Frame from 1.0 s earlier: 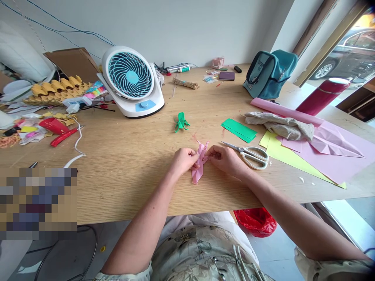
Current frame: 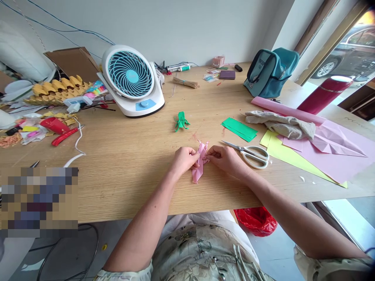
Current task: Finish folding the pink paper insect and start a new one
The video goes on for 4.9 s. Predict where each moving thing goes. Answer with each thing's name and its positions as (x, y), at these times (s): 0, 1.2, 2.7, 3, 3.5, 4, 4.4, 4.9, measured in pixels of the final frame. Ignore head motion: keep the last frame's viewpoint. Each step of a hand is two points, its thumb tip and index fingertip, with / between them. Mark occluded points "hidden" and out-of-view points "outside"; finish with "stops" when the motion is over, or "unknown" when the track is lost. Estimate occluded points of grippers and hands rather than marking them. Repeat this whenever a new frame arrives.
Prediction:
left hand: (203, 155)/(198, 161) (198, 157)/(199, 162) (204, 178)/(202, 160) (197, 172)/(202, 153) (195, 170)/(201, 153) (195, 168)/(198, 151) (194, 169)/(198, 151) (194, 169)/(202, 151)
right hand: (209, 158)/(206, 159) (210, 160)/(206, 162) (212, 160)/(208, 162) (213, 161)/(209, 164) (210, 153)/(206, 146) (209, 152)/(209, 155) (210, 153)/(210, 156) (211, 154)/(211, 158)

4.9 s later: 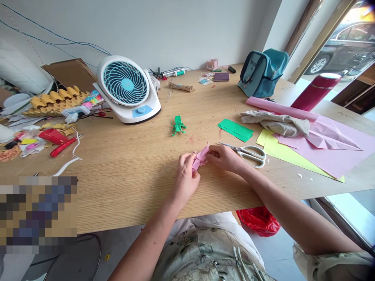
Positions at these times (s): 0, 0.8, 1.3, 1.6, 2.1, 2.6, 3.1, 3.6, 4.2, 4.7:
pink paper insect: (199, 161) (199, 162) (197, 162) (196, 164) stops
left hand: (192, 172)/(199, 154) (192, 173)/(201, 158) (195, 171)/(195, 152) (196, 173)/(189, 155) (198, 169)/(190, 164) (195, 168)/(191, 163) (195, 167)/(193, 160) (196, 169)/(192, 156) (176, 177)/(175, 167) (180, 160)/(184, 153)
right hand: (209, 157)/(208, 160) (204, 154)/(206, 158) (205, 153)/(207, 155) (208, 152)/(207, 147) (205, 163)/(196, 157) (207, 164)/(195, 160) (205, 163)/(196, 159) (203, 164)/(196, 159) (208, 158)/(203, 156) (205, 165)/(205, 167)

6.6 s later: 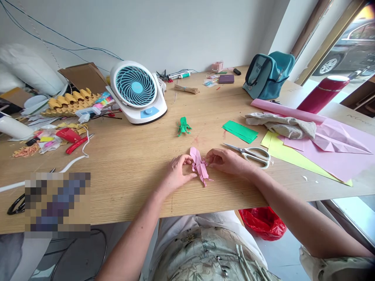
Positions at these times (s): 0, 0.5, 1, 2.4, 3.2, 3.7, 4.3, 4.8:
left hand: (195, 175)/(193, 162) (194, 174)/(193, 162) (196, 166)/(198, 161) (207, 179)/(201, 163) (202, 174)/(203, 166) stops

